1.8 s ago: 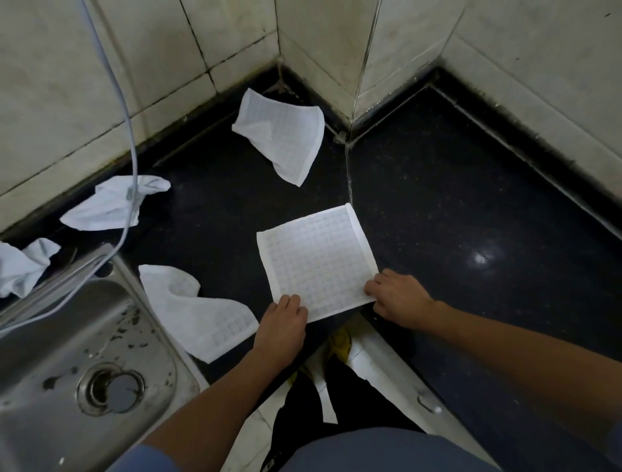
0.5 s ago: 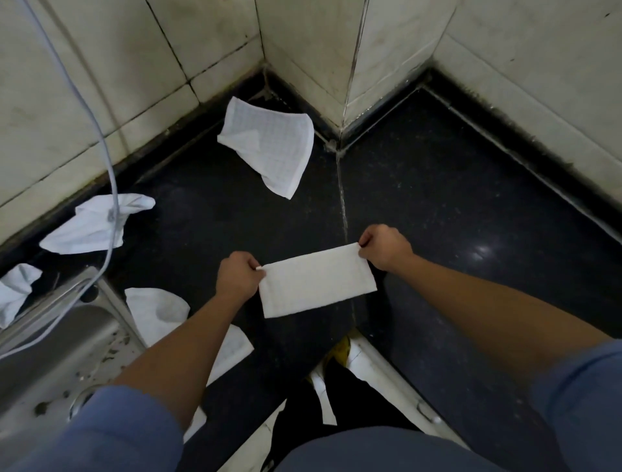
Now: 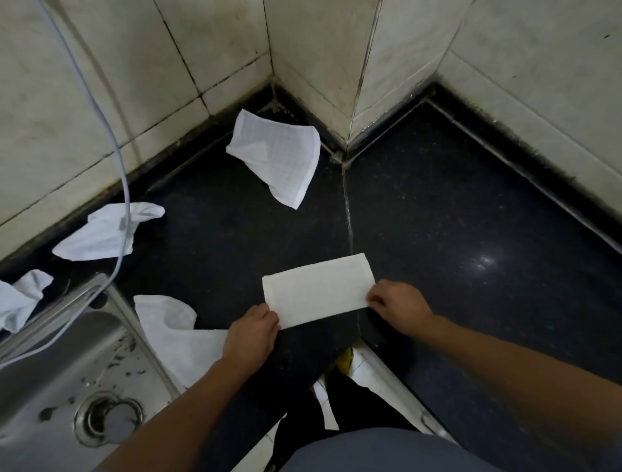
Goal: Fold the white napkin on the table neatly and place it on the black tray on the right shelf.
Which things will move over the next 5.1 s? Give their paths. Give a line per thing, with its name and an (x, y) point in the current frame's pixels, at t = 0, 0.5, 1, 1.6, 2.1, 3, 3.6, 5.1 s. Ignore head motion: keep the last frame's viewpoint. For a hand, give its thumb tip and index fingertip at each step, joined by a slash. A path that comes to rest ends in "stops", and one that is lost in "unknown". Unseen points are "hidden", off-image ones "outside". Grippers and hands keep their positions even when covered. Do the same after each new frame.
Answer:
white napkin: (319, 290) (320, 293) (274, 310) (274, 306) (283, 302) (333, 331) outside hidden
left hand: (274, 337)/(270, 338) (279, 317)/(277, 291) (233, 319)/(231, 295) (269, 321)/(268, 287) (264, 322)/(258, 281) (249, 339)/(250, 324) outside unknown
right hand: (370, 299)/(368, 300) (363, 278)/(371, 274) (283, 298)/(286, 291) (296, 304)/(291, 272) (294, 299)/(293, 264) (333, 315)/(341, 303) outside unknown

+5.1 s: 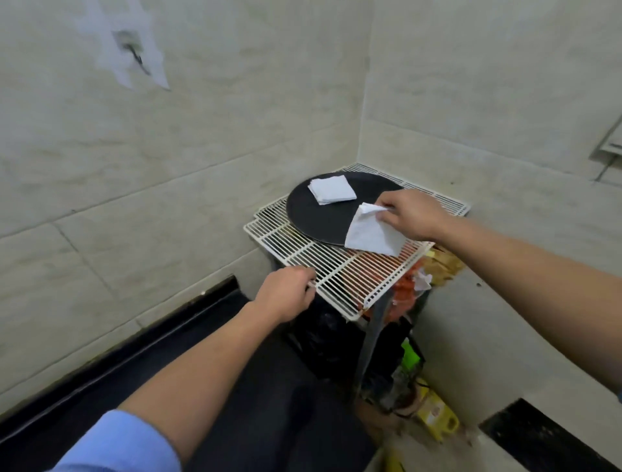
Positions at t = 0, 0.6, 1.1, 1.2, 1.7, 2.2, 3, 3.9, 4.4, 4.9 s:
white napkin: (372, 234) (356, 210) (349, 205) (348, 205) (347, 206) (363, 216) hidden hidden hidden hidden
left hand: (312, 285)/(310, 283) (333, 233)/(328, 226) (331, 233)/(326, 229) (330, 233)/(326, 230) (324, 233)/(319, 225) (202, 378)/(193, 372) unknown
right hand: (377, 212)/(375, 211) (340, 201)/(342, 201) (335, 198)/(330, 189) (334, 204)/(327, 195) (334, 209)/(326, 199) (228, 305)/(225, 294) unknown

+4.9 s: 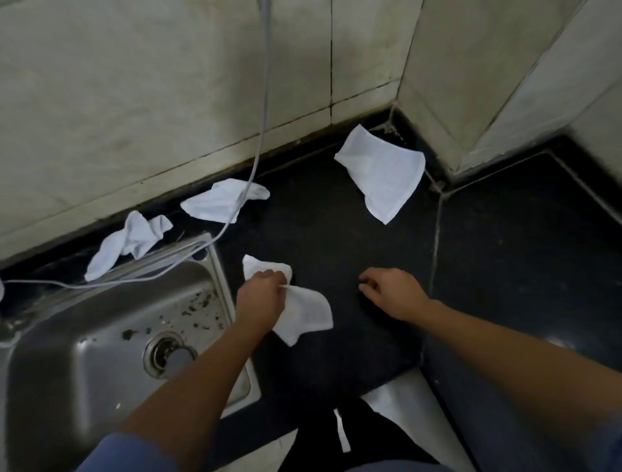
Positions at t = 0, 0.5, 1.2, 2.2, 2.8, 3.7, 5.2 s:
white napkin: (294, 304) (321, 285) (327, 301) (302, 275) (318, 285) (327, 302) (326, 295)
left hand: (279, 284)/(284, 279) (279, 281)/(269, 263) (295, 290)/(291, 292) (261, 294)/(256, 280) (281, 329)/(277, 330) (284, 350)/(293, 345) (277, 322)/(274, 321)
right hand: (360, 285)/(360, 276) (354, 261)/(357, 246) (391, 307)/(387, 303) (334, 264)/(351, 245) (370, 288)/(371, 285) (381, 342)/(378, 340) (379, 296)/(384, 298)

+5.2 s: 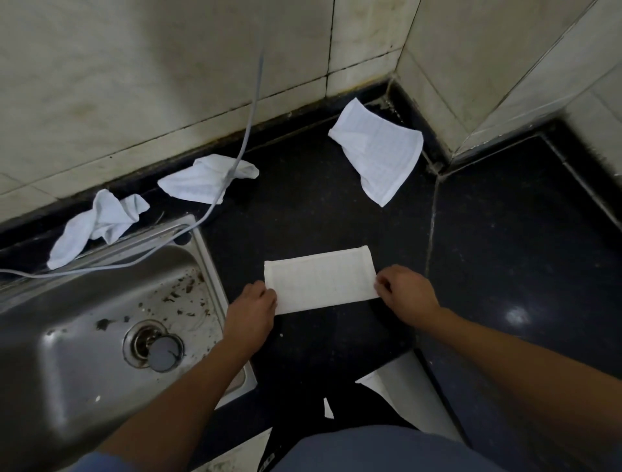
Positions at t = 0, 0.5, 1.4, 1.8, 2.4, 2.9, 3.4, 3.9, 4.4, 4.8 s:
white napkin: (321, 280) (328, 280) (290, 286) (298, 283) (297, 286) (340, 311) outside outside hidden hidden
left hand: (271, 309)/(268, 309) (281, 298)/(285, 274) (246, 303)/(251, 285) (278, 305)/(277, 269) (234, 353)/(229, 331) (247, 325)/(253, 301) (476, 467)/(485, 441) outside unknown
right hand: (377, 281)/(381, 283) (368, 265)/(373, 268) (293, 273)/(290, 263) (311, 295)/(312, 258) (288, 280)/(285, 265) (324, 308)/(342, 298) outside outside unknown

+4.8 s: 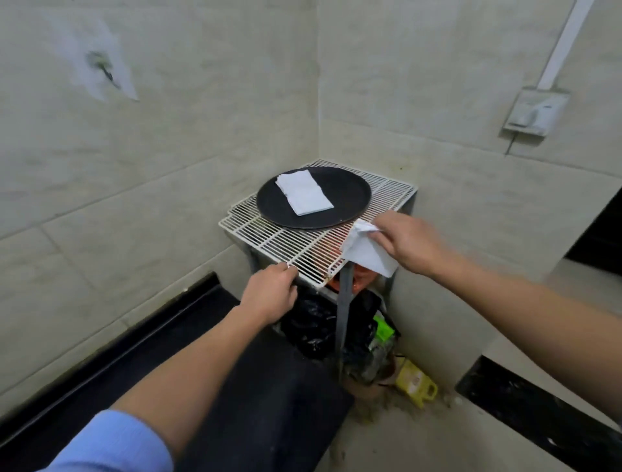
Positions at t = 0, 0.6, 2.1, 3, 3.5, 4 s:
white napkin: (367, 249) (326, 170) (309, 203) hidden hidden hidden
left hand: (296, 285)/(296, 275) (298, 216)/(294, 211) (272, 237)/(269, 230) unknown
right hand: (371, 231)/(376, 231) (325, 153)/(326, 155) (277, 188)/(272, 183) outside unknown

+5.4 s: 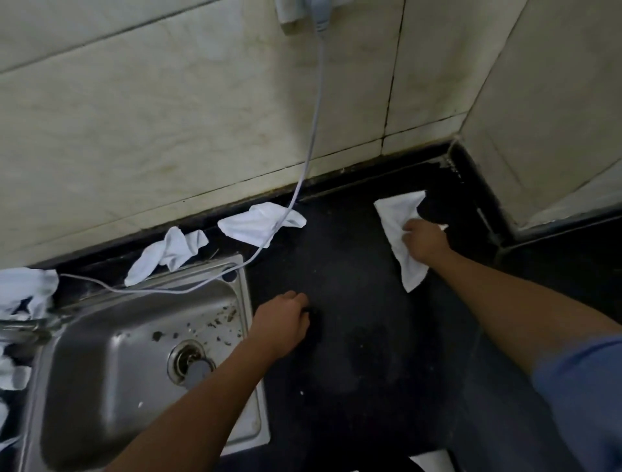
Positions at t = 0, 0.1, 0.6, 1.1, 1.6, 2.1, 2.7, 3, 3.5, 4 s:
white napkin: (404, 234) (393, 249) (349, 370) (361, 382) (374, 330) (372, 330) (366, 353) (366, 351) (364, 349) (366, 376)
left hand: (308, 309)/(307, 303) (308, 309)/(306, 302) (298, 359)/(300, 350) (323, 363)/(320, 363) (325, 311)/(320, 303) (323, 356)/(319, 343) (328, 334)/(331, 311) (323, 330)/(328, 306) (347, 408)/(347, 391) (308, 395)/(317, 394)
right hand: (409, 235)/(408, 233) (399, 250)/(398, 254) (363, 387)/(359, 380) (375, 362)/(386, 367) (414, 292)/(419, 293) (405, 389)/(402, 371) (412, 348)/(405, 317) (415, 351)/(411, 325) (409, 422)/(412, 418) (421, 429)/(416, 422)

